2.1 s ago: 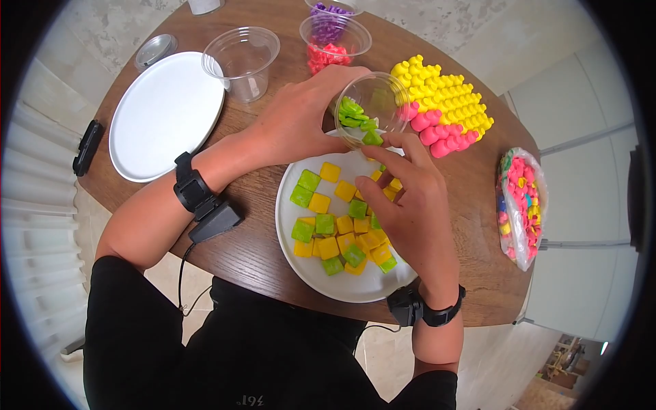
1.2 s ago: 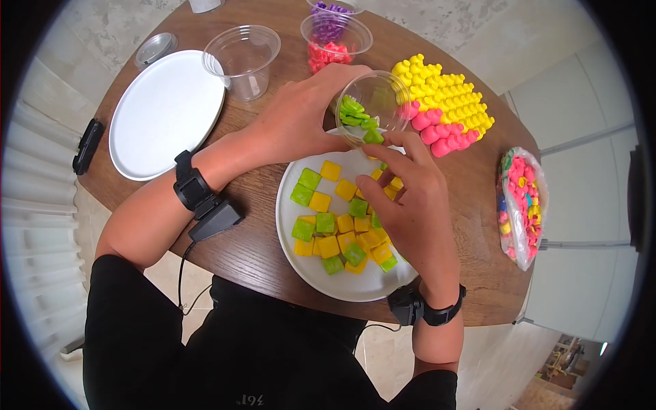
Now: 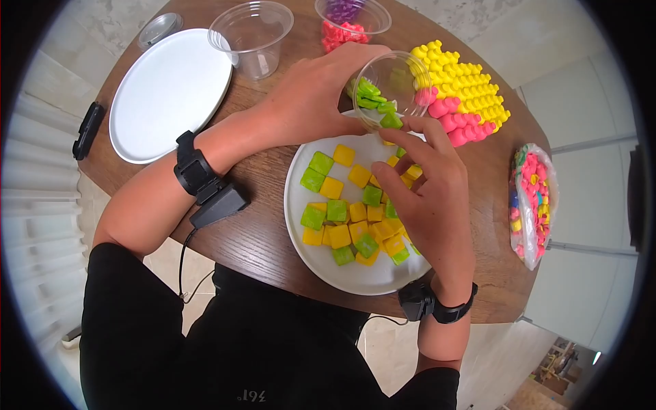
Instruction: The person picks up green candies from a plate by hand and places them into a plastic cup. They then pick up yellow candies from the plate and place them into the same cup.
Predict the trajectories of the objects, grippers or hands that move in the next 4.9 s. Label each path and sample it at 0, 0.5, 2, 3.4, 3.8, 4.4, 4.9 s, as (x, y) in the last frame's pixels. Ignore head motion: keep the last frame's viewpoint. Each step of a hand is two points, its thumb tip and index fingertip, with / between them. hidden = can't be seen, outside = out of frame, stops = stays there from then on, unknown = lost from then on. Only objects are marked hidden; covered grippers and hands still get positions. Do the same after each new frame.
green square candy: (336, 210) (336, 210) (336, 210) (336, 210) (336, 210) (336, 210) (347, 219)
right hand: (381, 170)/(383, 135) (380, 169)/(385, 136) (380, 166)/(384, 134) (377, 173)/(382, 128) (389, 173)/(391, 156) (344, 222)/(354, 207) (346, 221)/(367, 219)

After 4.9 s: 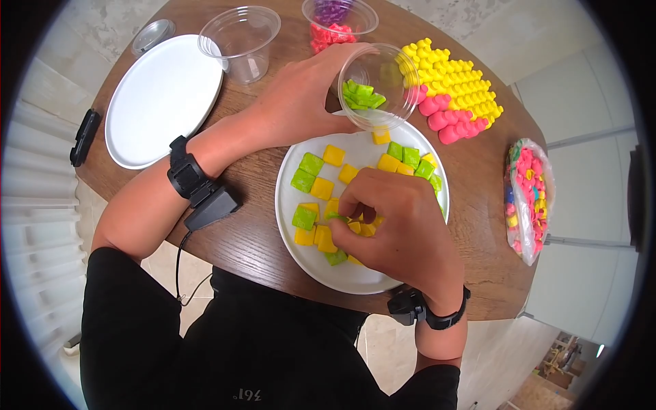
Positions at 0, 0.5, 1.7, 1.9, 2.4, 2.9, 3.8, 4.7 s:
green square candy: (337, 218) (360, 174) (363, 160) (362, 160) (361, 160) (360, 161) (354, 164) (350, 157)
right hand: (335, 220)/(356, 218) (372, 173)/(369, 165) (378, 165)/(369, 149) (376, 165)/(367, 151) (374, 168)/(368, 150) (370, 168)/(364, 153) (365, 172)/(357, 157) (360, 173)/(358, 161)

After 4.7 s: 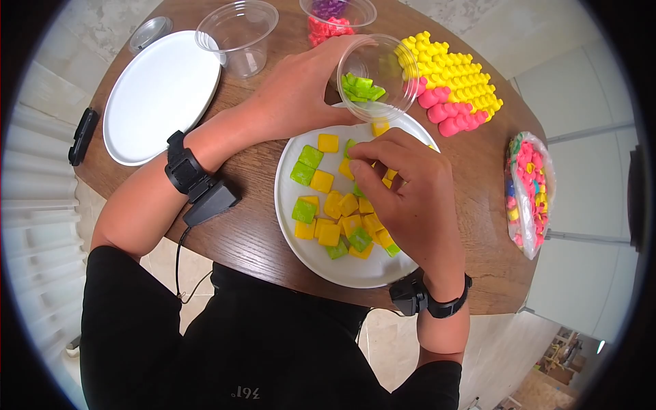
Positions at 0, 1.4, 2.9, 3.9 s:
green square candy: (350, 149) (352, 152) (380, 120) (372, 112)
right hand: (360, 165)/(358, 153) (363, 166)/(364, 150) (387, 135)/(393, 124) (373, 146)/(379, 113)

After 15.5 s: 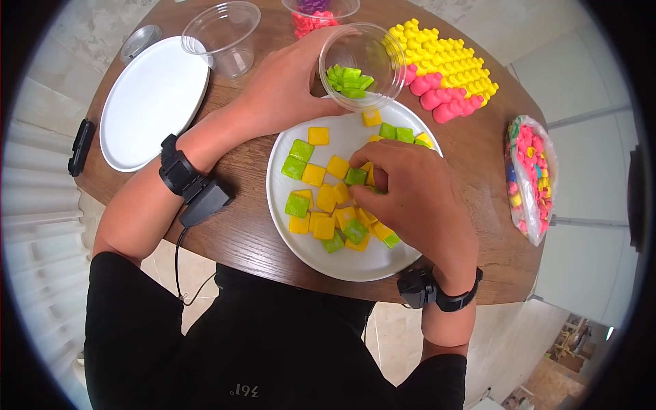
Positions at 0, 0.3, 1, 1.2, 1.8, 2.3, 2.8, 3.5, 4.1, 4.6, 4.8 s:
green square candy: (356, 176) (357, 170) (376, 111) (373, 109) (370, 111) stops
right hand: (361, 189)/(365, 170) (366, 173)/(367, 168) (386, 125)/(388, 110) (382, 122)/(381, 108) (380, 123)/(377, 105) (376, 124)/(377, 106) (374, 123)/(374, 107) stops

